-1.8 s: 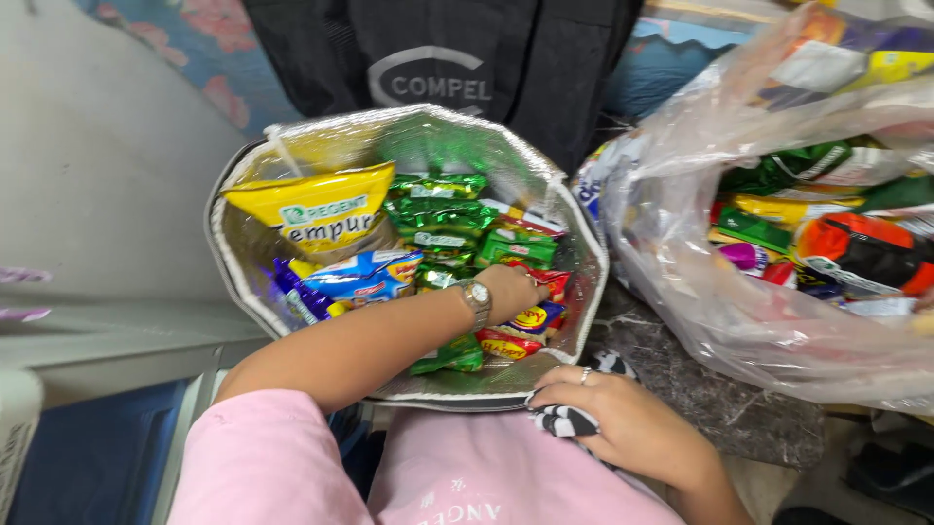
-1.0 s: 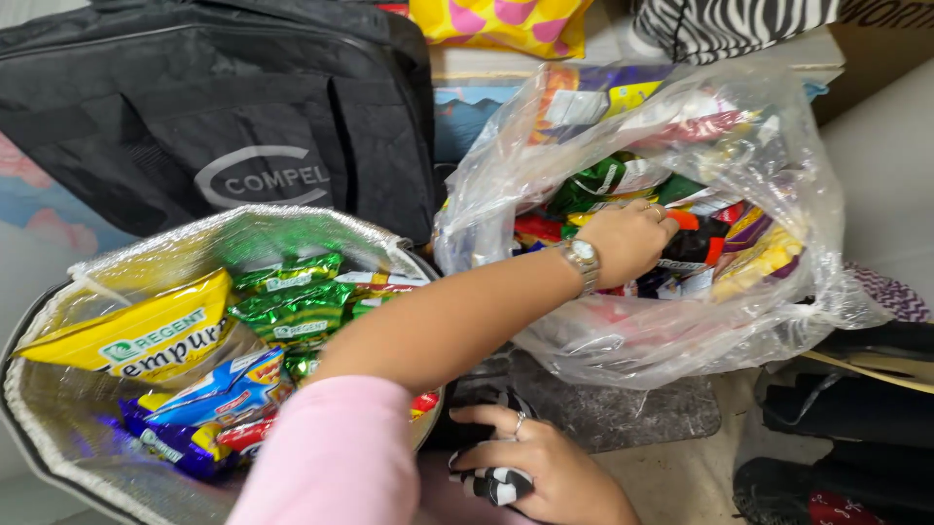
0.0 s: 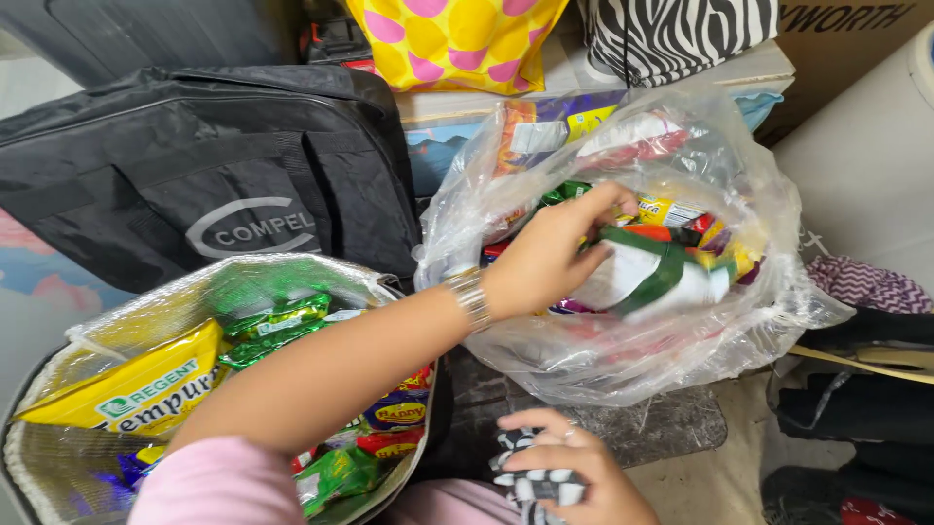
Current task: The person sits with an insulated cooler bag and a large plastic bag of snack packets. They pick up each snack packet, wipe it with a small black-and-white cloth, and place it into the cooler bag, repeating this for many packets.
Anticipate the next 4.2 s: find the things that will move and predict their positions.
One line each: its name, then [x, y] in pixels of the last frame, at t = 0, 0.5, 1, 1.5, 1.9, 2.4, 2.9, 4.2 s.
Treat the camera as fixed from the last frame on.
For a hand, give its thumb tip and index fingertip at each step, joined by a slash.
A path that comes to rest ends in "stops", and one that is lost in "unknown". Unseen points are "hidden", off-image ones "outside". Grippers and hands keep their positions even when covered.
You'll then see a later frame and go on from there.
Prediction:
green Piattos sour cream and onion chip packet: [657, 273] [388, 460] [443, 362] [474, 320] [453, 372] [340, 387] [359, 371] [349, 412]
black-and-white patterned cloth: [537, 481] [528, 461] [491, 450] [469, 451] [466, 466] [470, 485] [320, 512] [323, 482]
left hand: [603, 252]/[616, 220] [329, 348]/[318, 368] outside/[286, 406] [197, 494]/[217, 412] [232, 467]/[294, 420] [145, 500]/[219, 408] [189, 503]/[269, 408] [174, 499]/[267, 421]
right hand: [543, 506]/[520, 469] [526, 443]/[503, 415] [495, 414]/[494, 398] [481, 412]/[486, 388] [474, 434]/[479, 393] [454, 462]/[430, 434] [316, 504]/[283, 472] [313, 457]/[295, 418]

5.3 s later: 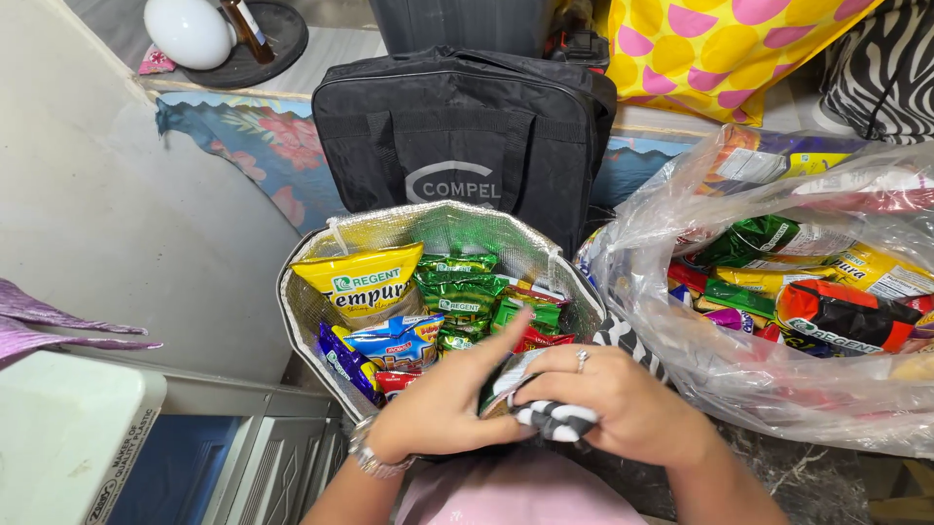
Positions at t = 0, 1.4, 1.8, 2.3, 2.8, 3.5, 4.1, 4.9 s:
green Piattos sour cream and onion chip packet: [511, 382] [511, 319] [498, 321] [482, 310] [510, 309] [543, 369] [539, 326] [544, 326]
black-and-white patterned cloth: [558, 417] [563, 337] [559, 337] [579, 336] [602, 374] [635, 382] [594, 338] [567, 374]
left hand: [520, 422]/[519, 317] [498, 366]/[485, 303] [429, 346]/[476, 290] [401, 351]/[439, 291] [352, 412]/[396, 293] [481, 338]/[525, 324] [467, 359]/[497, 305] [476, 373]/[502, 314]
right hand: [566, 421]/[530, 399] [552, 334]/[556, 301] [563, 341]/[559, 296] [562, 336]/[567, 305] [617, 331]/[611, 306] [621, 363]/[627, 338] [581, 348]/[579, 298] [563, 356]/[559, 308]

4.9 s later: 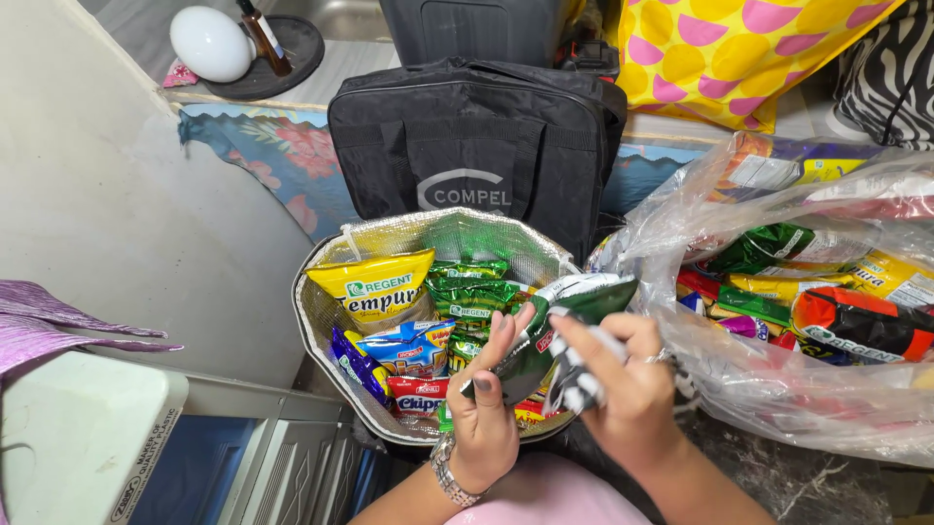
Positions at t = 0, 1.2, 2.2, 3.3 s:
green Piattos sour cream and onion chip packet: [555, 328] [550, 320] [531, 307] [570, 366]
black-and-white patterned cloth: [578, 376] [534, 387] [528, 400] [637, 402]
left hand: [486, 374]/[513, 316] [443, 355]/[490, 292] [433, 321]/[470, 294] [553, 446]/[564, 289]
right hand: [573, 358]/[569, 310] [522, 392]/[514, 343] [533, 388]/[523, 364] [623, 388]/[620, 370]

